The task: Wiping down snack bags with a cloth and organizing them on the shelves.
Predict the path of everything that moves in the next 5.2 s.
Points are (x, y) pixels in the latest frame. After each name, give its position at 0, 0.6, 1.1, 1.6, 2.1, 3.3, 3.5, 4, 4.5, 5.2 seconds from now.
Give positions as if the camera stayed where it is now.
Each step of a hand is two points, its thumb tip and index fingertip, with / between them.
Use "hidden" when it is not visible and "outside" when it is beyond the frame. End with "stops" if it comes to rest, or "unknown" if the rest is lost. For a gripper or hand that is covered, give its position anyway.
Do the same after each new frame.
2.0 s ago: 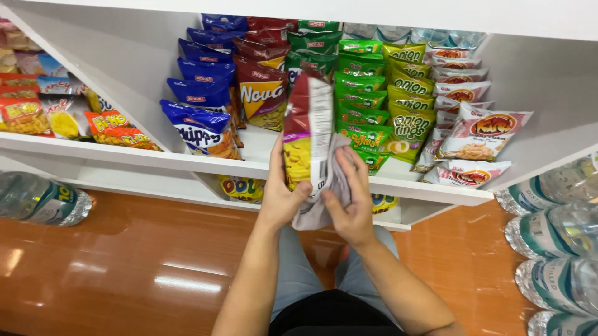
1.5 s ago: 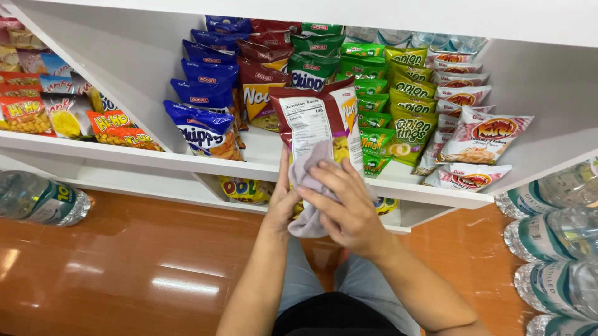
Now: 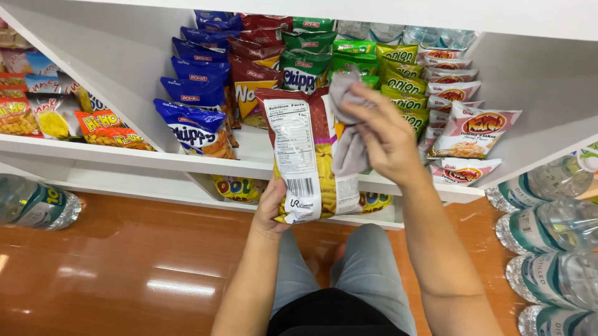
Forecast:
maroon Nova chip bag: (308, 154) (300, 143) (294, 127) (299, 132) (311, 122) (293, 122) (278, 112) hidden outside outside
light gray cloth: (348, 126) (345, 141) (303, 182) (317, 137) (344, 184) (326, 148) (330, 177) (324, 134) (343, 133) (355, 141)
left hand: (279, 177)/(285, 149) (263, 164)/(282, 148) (264, 151)/(286, 138) (285, 163)/(272, 138) (297, 151)/(274, 117) (297, 130)/(268, 112) (274, 126)/(250, 97) unknown
right hand: (360, 124)/(343, 111) (357, 133)/(341, 117) (314, 196)/(290, 190) (328, 158)/(308, 151) (355, 167)/(336, 127) (320, 173)/(304, 163) (343, 193)/(324, 181) (338, 152)/(326, 146) (355, 147)/(343, 140) (358, 154)/(349, 144)

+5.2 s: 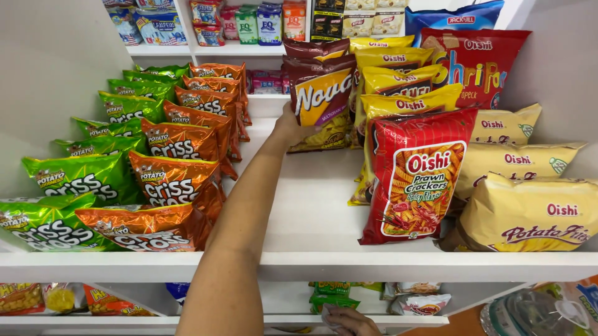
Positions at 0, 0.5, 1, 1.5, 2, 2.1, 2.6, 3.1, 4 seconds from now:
maroon Nova chip bag: (321, 105) (311, 153) hidden hidden hidden hidden hidden hidden hidden
light gray cloth: (333, 317) (332, 321) (294, 328) outside outside outside outside (321, 335) outside
maroon Nova chip bag: outside outside outside (262, 287) (259, 324) outside outside outside outside
left hand: (319, 129)/(295, 107) (279, 277)/(290, 244) (253, 271)/(245, 262) (264, 250)/(240, 241) (270, 266)/(255, 254) (274, 270)/(251, 253) (287, 321)/(264, 301) outside/(290, 325) outside/(280, 315)
right hand: (336, 330)/(328, 321) (326, 312)/(317, 297) (290, 326)/(283, 314) outside/(299, 331) outside outside/(303, 335) outside outside/(313, 333) outside/(327, 326)

